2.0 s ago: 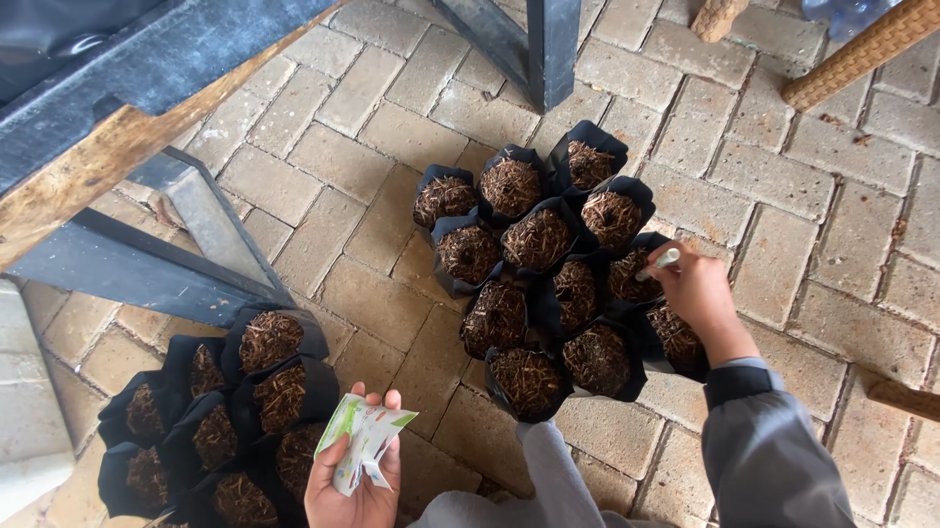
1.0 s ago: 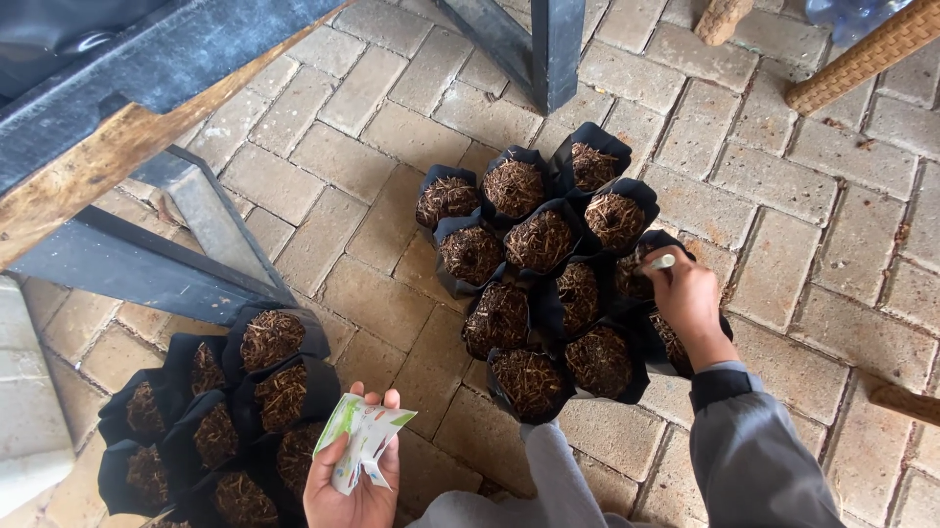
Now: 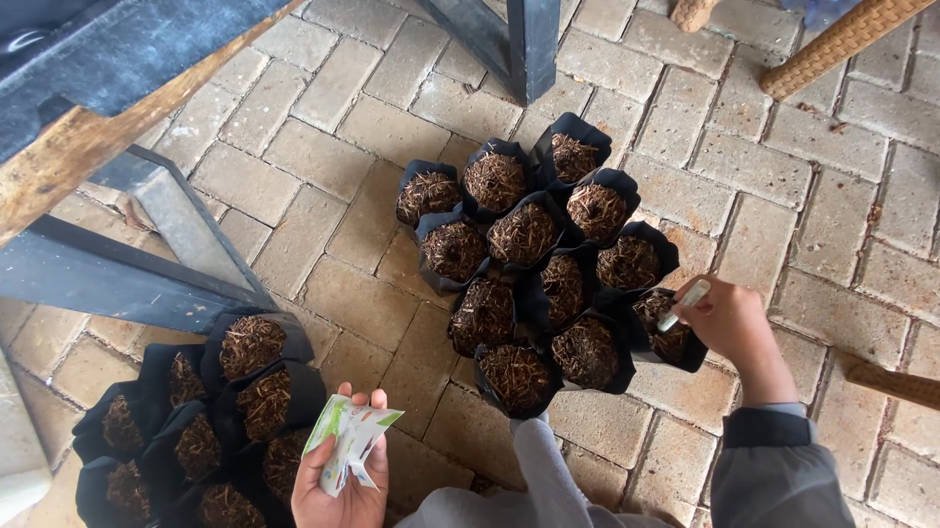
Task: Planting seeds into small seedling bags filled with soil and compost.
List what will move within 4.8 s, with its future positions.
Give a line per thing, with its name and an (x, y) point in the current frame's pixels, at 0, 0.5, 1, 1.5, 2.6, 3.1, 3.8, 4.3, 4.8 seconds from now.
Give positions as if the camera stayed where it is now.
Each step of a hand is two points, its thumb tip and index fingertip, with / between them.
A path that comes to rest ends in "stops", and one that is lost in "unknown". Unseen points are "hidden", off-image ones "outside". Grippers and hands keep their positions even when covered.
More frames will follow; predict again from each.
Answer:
white pen-like stick: (683, 305) (671, 312) (673, 301) (682, 294) (585, 331) (589, 327) (612, 310) (526, 365) (524, 374)
right hand: (679, 303)/(684, 290) (669, 310)/(665, 303) (663, 304)/(665, 294) (680, 291)/(677, 286) (582, 337)/(573, 333) (581, 335)/(572, 336) (595, 321)/(589, 314) (516, 376)/(512, 369) (516, 382)/(514, 375)

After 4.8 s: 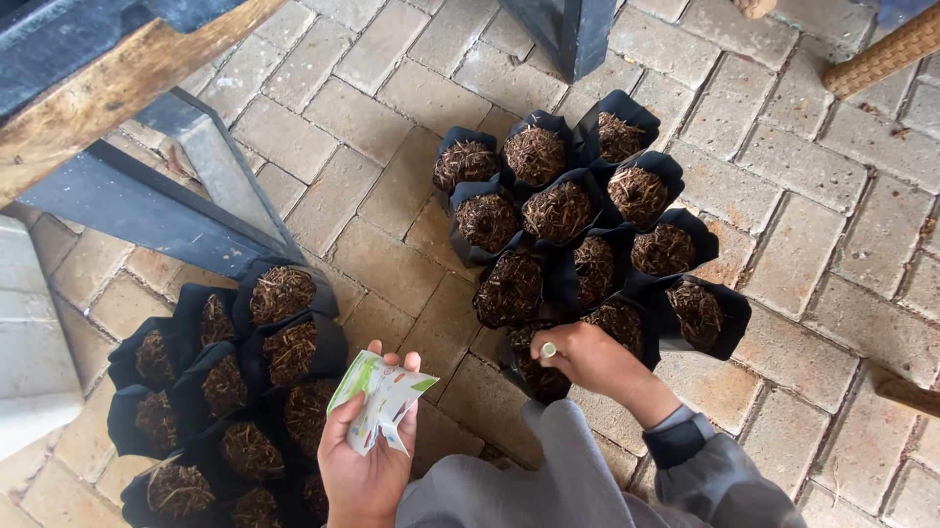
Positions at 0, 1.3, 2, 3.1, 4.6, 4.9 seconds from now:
white and green seed packet: (379, 397) (386, 399) (379, 401) (361, 407) (321, 402) (328, 397)
white pen-like stick: (546, 352) (553, 341) (568, 334) (476, 404) hidden hidden
left hand: (355, 395)/(375, 345) (363, 395)/(383, 346) (358, 397)/(376, 351) (327, 403)/(349, 357) (289, 374)/(320, 343) (302, 372)/(336, 338)
right hand: (538, 359)/(536, 352) (544, 351)/(540, 343) (563, 348)/(555, 334) (497, 421)/(477, 415) (363, 472)/(324, 443) (361, 462)/(321, 441)

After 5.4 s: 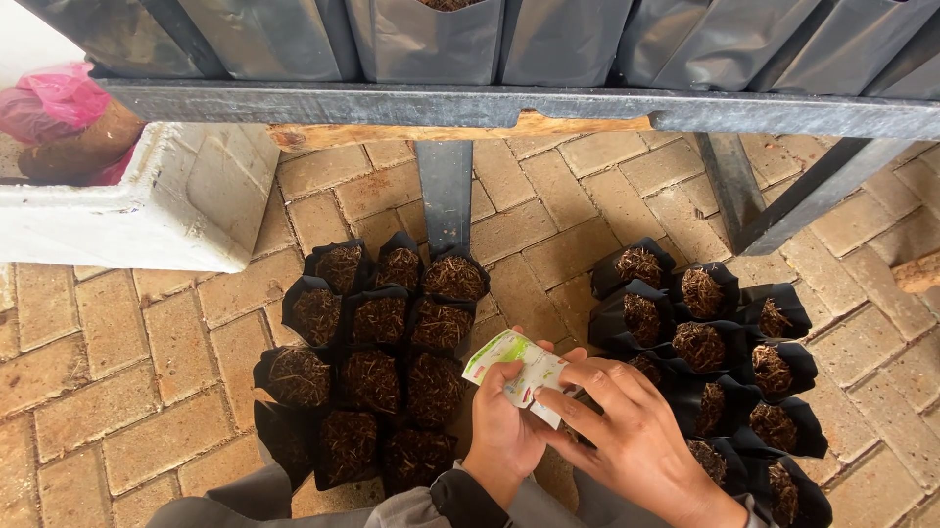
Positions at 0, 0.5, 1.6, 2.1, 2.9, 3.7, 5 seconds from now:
white and green seed packet: (521, 373) (528, 378) (584, 429) (594, 430) (583, 379) (548, 391) (576, 374)
left hand: (516, 364)/(523, 328) (523, 369)/(538, 341) (579, 414)/(587, 398) (580, 404)/(590, 391) (516, 342)/(545, 330) (525, 350)/(563, 337) (507, 345)/(542, 317)
right hand: (554, 427)/(542, 391) (577, 423)/(552, 389) (606, 414)/(604, 402) (621, 394)/(616, 385) (616, 389)/(609, 346) (570, 397)/(543, 352) (600, 394)/(556, 343)

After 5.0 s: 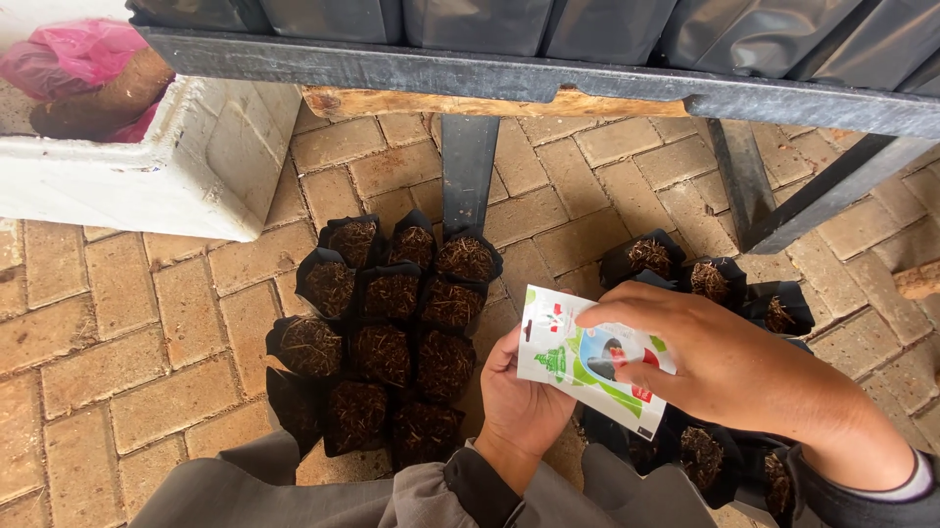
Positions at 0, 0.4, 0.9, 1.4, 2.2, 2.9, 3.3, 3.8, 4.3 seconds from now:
white and green seed packet: (595, 358) (590, 359) (560, 335) (582, 333) (587, 328) (579, 341) (574, 346) (593, 347) (575, 341)
left hand: (523, 329)/(559, 304) (525, 321)/(557, 293) (511, 316)/(542, 301) (522, 316)/(558, 306) (528, 359)/(504, 267) (526, 320)/(516, 286) (528, 322)/(529, 285) (533, 324)/(548, 310) (522, 319)/(570, 304)
right hand: (618, 379)/(577, 327) (606, 361)/(595, 306) (565, 391)/(574, 341) (584, 379)/(586, 349) (593, 373)/(590, 360) (576, 384)/(583, 353) (575, 385)/(593, 367) (590, 384)/(601, 351) (582, 388)/(585, 363)

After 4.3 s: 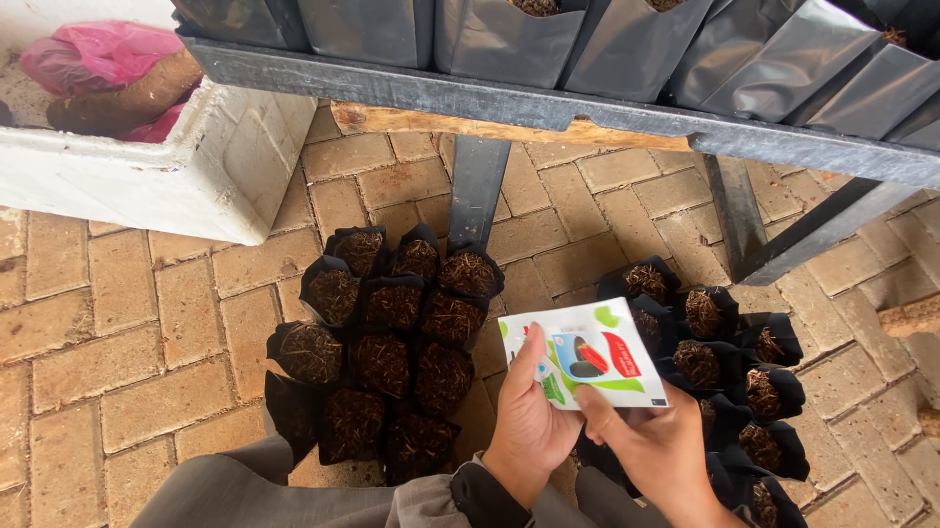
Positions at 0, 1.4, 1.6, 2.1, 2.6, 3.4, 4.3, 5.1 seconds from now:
white and green seed packet: (582, 355) (590, 358) (590, 361) (620, 342) (603, 362) (596, 361) (593, 399) (589, 403)
left hand: (532, 330)/(579, 318) (543, 337)/(582, 329) (540, 336)/(586, 327) (487, 320)/(584, 295) (522, 327)/(575, 296) (569, 348)/(578, 325) (593, 360)/(596, 365) (585, 362)/(589, 369)
right hand: (585, 402)/(589, 378) (595, 385)/(601, 357) (600, 381)/(605, 354) (658, 362)/(655, 346) (627, 386)/(647, 329) (620, 372)/(623, 353) (607, 386)/(609, 376) (605, 402)/(601, 381)

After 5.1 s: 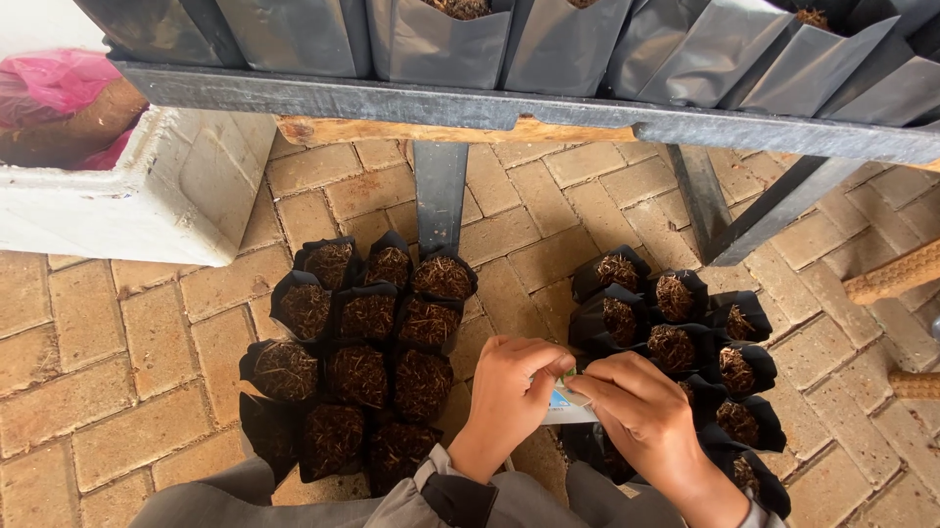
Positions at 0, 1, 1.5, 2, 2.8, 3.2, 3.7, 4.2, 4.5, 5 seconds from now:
white and green seed packet: (567, 402) (577, 418) (588, 381) (606, 374) (567, 367) (549, 358) (543, 376) (542, 383) (542, 388) (542, 358)
left hand: (561, 360)/(566, 367) (587, 366)/(588, 379) (534, 346)/(555, 357) (556, 378)/(574, 367) (529, 346)/(550, 322) (507, 340)/(520, 326) (508, 344)/(514, 342) (517, 352)/(522, 352) (519, 352)/(524, 354) (523, 346)/(564, 336)
right hand: (582, 399)/(577, 379) (582, 449)/(573, 419) (596, 414)/(582, 395) (589, 390)/(601, 365) (608, 414)/(582, 377) (555, 432)/(562, 377) (552, 420)/(556, 391) (560, 433)/(547, 394) (567, 431)/(548, 404) (551, 402)/(549, 376)

